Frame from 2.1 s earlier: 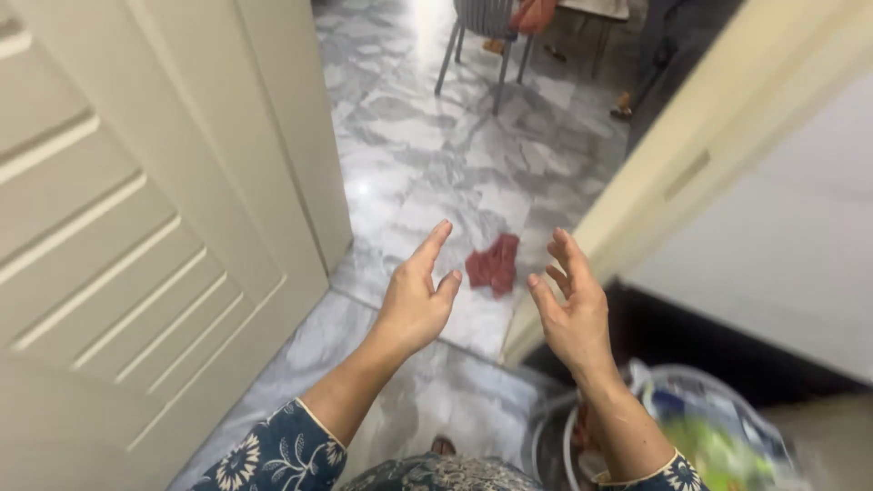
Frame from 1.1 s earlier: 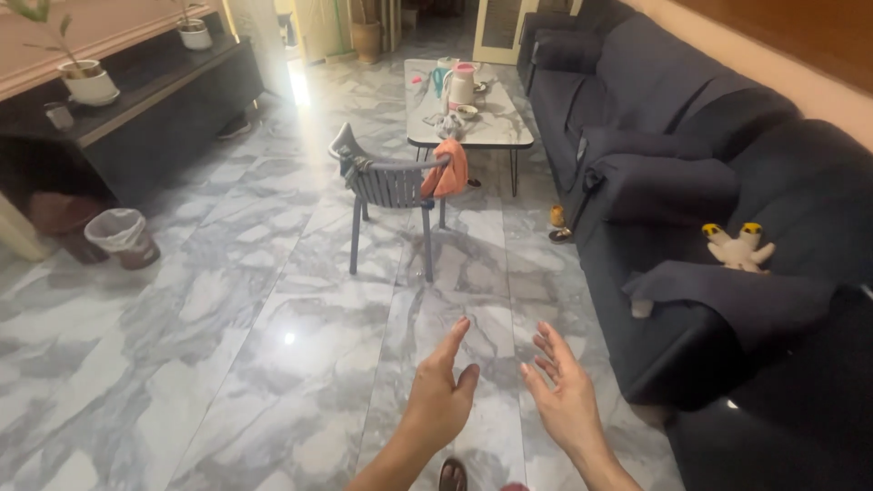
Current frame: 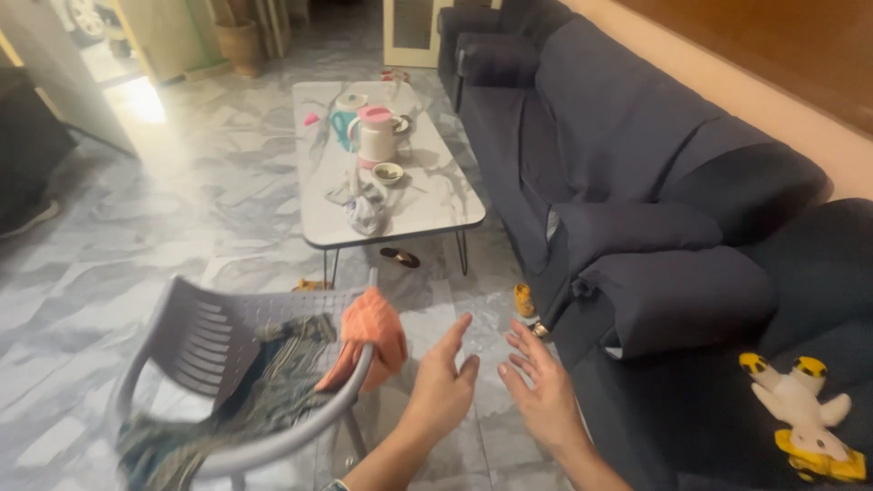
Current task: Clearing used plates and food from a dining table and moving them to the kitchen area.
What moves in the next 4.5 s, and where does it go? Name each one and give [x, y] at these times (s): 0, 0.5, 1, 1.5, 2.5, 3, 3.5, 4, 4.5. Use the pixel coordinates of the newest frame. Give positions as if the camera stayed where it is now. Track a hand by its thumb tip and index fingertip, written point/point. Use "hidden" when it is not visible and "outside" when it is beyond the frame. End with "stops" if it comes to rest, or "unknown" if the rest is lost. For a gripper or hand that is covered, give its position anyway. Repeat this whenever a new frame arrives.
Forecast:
left hand: [477, 362]/[468, 317] [483, 193]/[475, 168] [484, 122]/[476, 110] [471, 81]/[465, 70] [455, 69]/[442, 65] [439, 81]/[427, 79] [417, 94]/[405, 96] [405, 110]/[396, 112] [400, 110]/[391, 110]
right hand: [502, 371]/[514, 325] [504, 192]/[509, 168] [495, 118]/[496, 103] [479, 85]/[476, 72] [453, 68]/[444, 62] [439, 81]/[432, 78] [411, 96]/[407, 98] [400, 119]/[398, 120] [398, 113]/[397, 114]

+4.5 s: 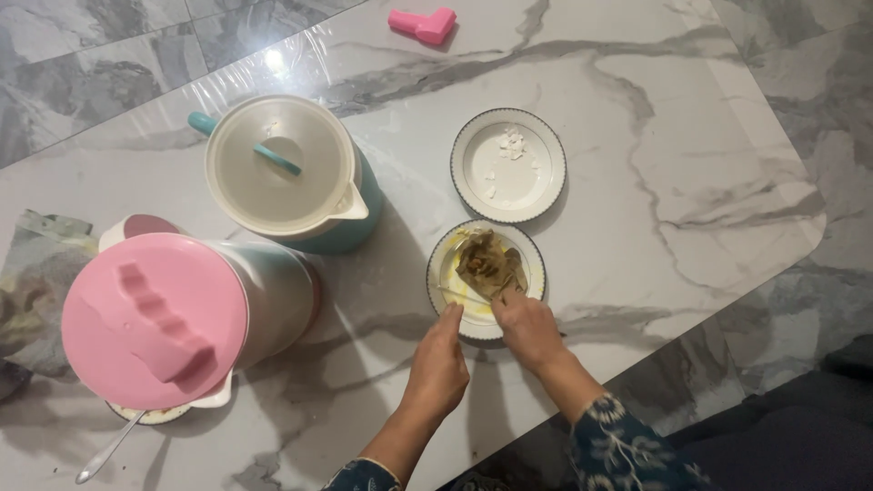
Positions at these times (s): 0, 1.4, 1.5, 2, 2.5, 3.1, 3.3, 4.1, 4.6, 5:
yellow-stained white plate: [486, 280] [478, 280] [490, 239] [512, 175] [471, 284] outside outside outside outside outside
white plate with crumbs: [507, 165] [507, 165] [507, 165] [507, 165] [463, 281] outside outside outside outside outside
large metal serving spoon: [477, 301] [419, 272] [420, 266] [423, 258] [387, 324] outside outside outside outside outside
leftover piece of flatbread: [488, 265] [525, 276] [539, 246] [547, 191] [512, 294] [279, 465] outside outside outside outside
white bowl of cooked vegetables: [147, 406] [147, 406] [147, 406] [147, 406] [147, 406] [147, 406] [147, 406] [181, 358] outside outside
small metal spoon: [120, 436] [120, 436] [120, 436] [120, 436] [120, 436] [120, 436] [120, 436] [203, 389] outside outside
left hand: [450, 346]/[457, 306] [410, 315]/[412, 318] [411, 307]/[414, 310] [417, 295]/[421, 299] [385, 356]/[372, 370] outside outside outside outside outside
right hand: [505, 315]/[501, 312] [523, 282]/[531, 268] [535, 253]/[542, 242] [538, 198]/[552, 197] [506, 302]/[515, 286] [268, 484]/[282, 444] outside/[204, 481] [226, 367]/[232, 363] outside outside

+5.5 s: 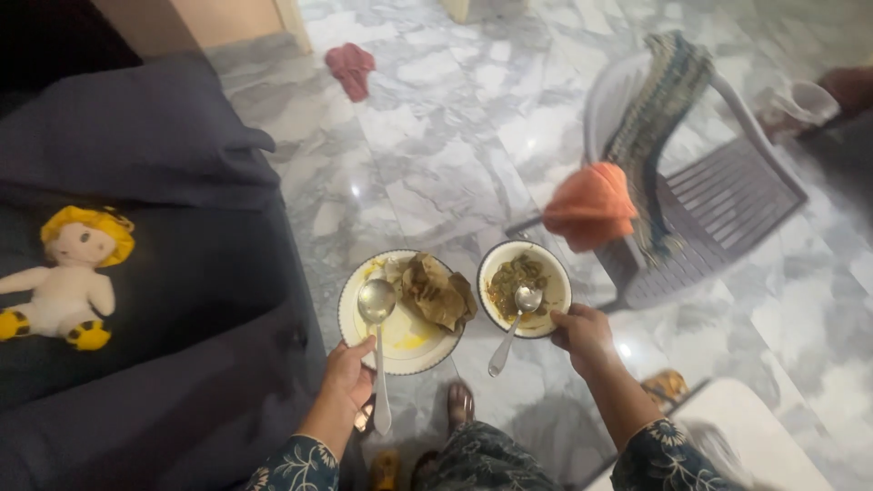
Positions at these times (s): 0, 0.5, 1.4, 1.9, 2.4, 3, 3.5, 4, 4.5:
yellow-stained white plate: [401, 312] [387, 139] outside outside outside outside outside outside outside
white plate with crumbs: [400, 315] [389, 134] outside outside outside outside outside outside outside
large metal serving spoon: [379, 349] [376, 171] outside outside outside outside outside outside outside
leftover piece of flatbread: [436, 291] [411, 120] outside outside outside outside outside outside outside
white bowl of cooked vegetables: [524, 288] [475, 95] outside outside outside outside outside outside outside
small metal spoon: [513, 329] [477, 125] outside outside outside outside outside outside outside
left hand: [372, 337]/[370, 325] [368, 160]/[365, 155] outside outside outside outside outside outside outside
right hand: [554, 311]/[550, 311] [506, 99]/[502, 104] outside outside outside outside outside outside outside

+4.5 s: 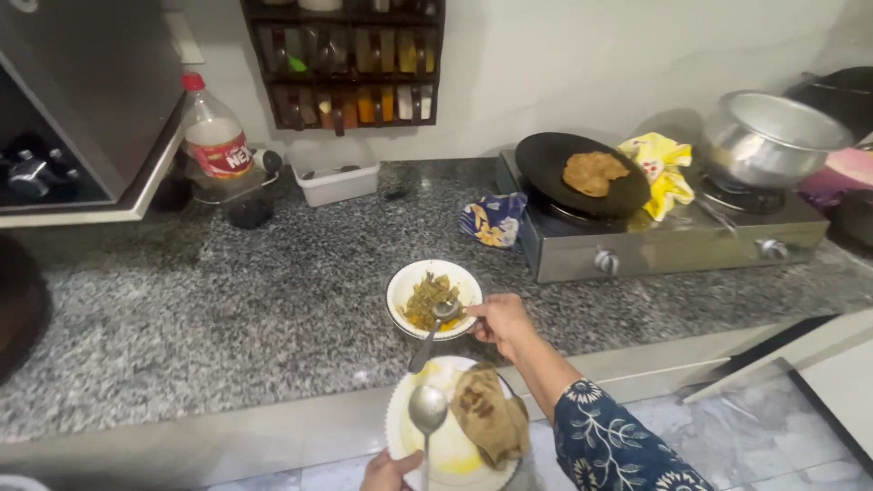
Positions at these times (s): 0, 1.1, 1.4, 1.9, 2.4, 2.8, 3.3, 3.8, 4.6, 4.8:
yellow-stained white plate: [453, 426] [741, 399] outside outside outside outside outside outside outside outside
white plate with crumbs: [452, 428] [773, 389] outside outside outside outside stops
large metal serving spoon: [426, 439] [705, 400] [854, 427] outside outside outside outside outside outside outside
leftover piece of flatbread: [490, 413] [835, 387] outside outside outside outside outside outside stops
left hand: [415, 452]/[416, 439] [701, 394]/[701, 387] [851, 417]/[848, 411] outside outside outside outside outside outside outside
right hand: [470, 308]/[474, 311] [794, 410]/[824, 409] outside outside outside outside outside outside outside outside

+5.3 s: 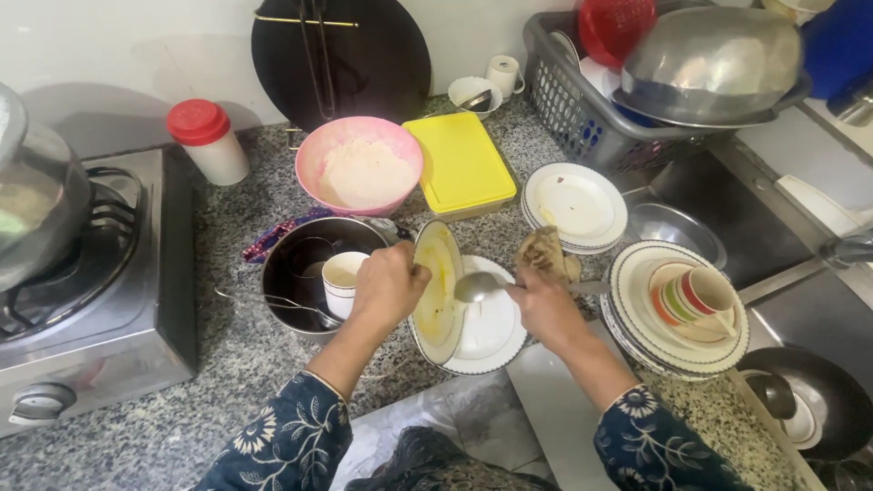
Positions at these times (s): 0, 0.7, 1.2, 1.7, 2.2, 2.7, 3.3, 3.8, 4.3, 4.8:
yellow-stained white plate: [436, 292] [464, 229] [512, 218] [512, 263] [514, 269] [456, 308] [448, 261] [562, 225] [576, 202] [576, 202]
large metal serving spoon: [521, 288] [569, 270] [633, 233] [578, 219] [575, 257] [527, 271] [538, 308] [641, 267] [550, 251] [614, 257]
left hand: [421, 268]/[410, 269] [435, 216]/[429, 223] [491, 202]/[480, 212] [478, 231]/[475, 247] [475, 240]/[473, 249] [426, 274]/[412, 283] [439, 241]/[427, 239] [538, 217]/[542, 225] [435, 314]/[430, 298] [430, 329]/[406, 299]
right hand: [521, 298]/[509, 287] [573, 287]/[568, 273] [638, 248]/[633, 240] [584, 238]/[577, 231] [588, 265]/[572, 255] [557, 304]/[531, 273] [550, 326]/[528, 305] [635, 278]/[633, 265] [542, 272]/[539, 259] [598, 264]/[608, 253]

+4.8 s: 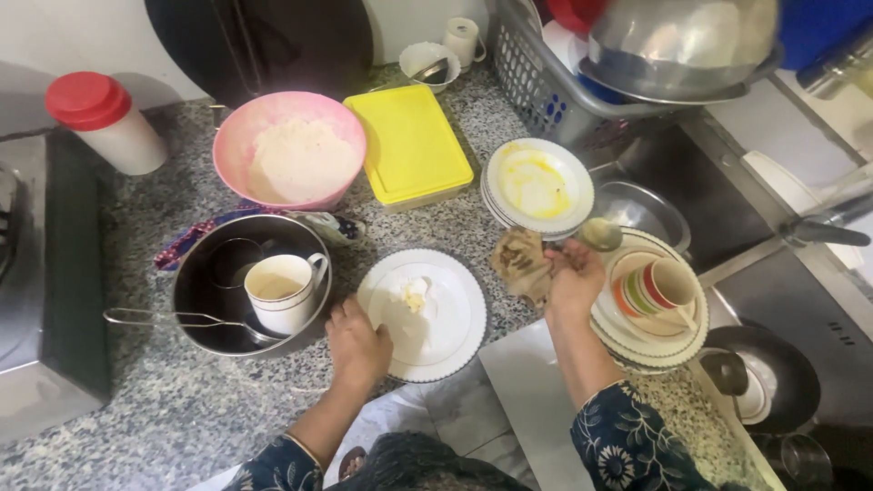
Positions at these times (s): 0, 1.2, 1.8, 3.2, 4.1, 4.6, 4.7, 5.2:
white plate with crumbs: [420, 315] [398, 375] outside outside outside outside outside outside
large metal serving spoon: [576, 245] [543, 214] [543, 214] hidden hidden hidden hidden hidden
leftover piece of flatbread: [524, 263] [502, 291] outside outside outside outside outside outside
left hand: [383, 328]/[355, 297] [363, 370]/[362, 352] [423, 453]/[437, 421] outside outside outside outside outside
right hand: [560, 253]/[570, 240] [500, 277]/[504, 264] [582, 458]/[609, 425] outside outside outside outside outside

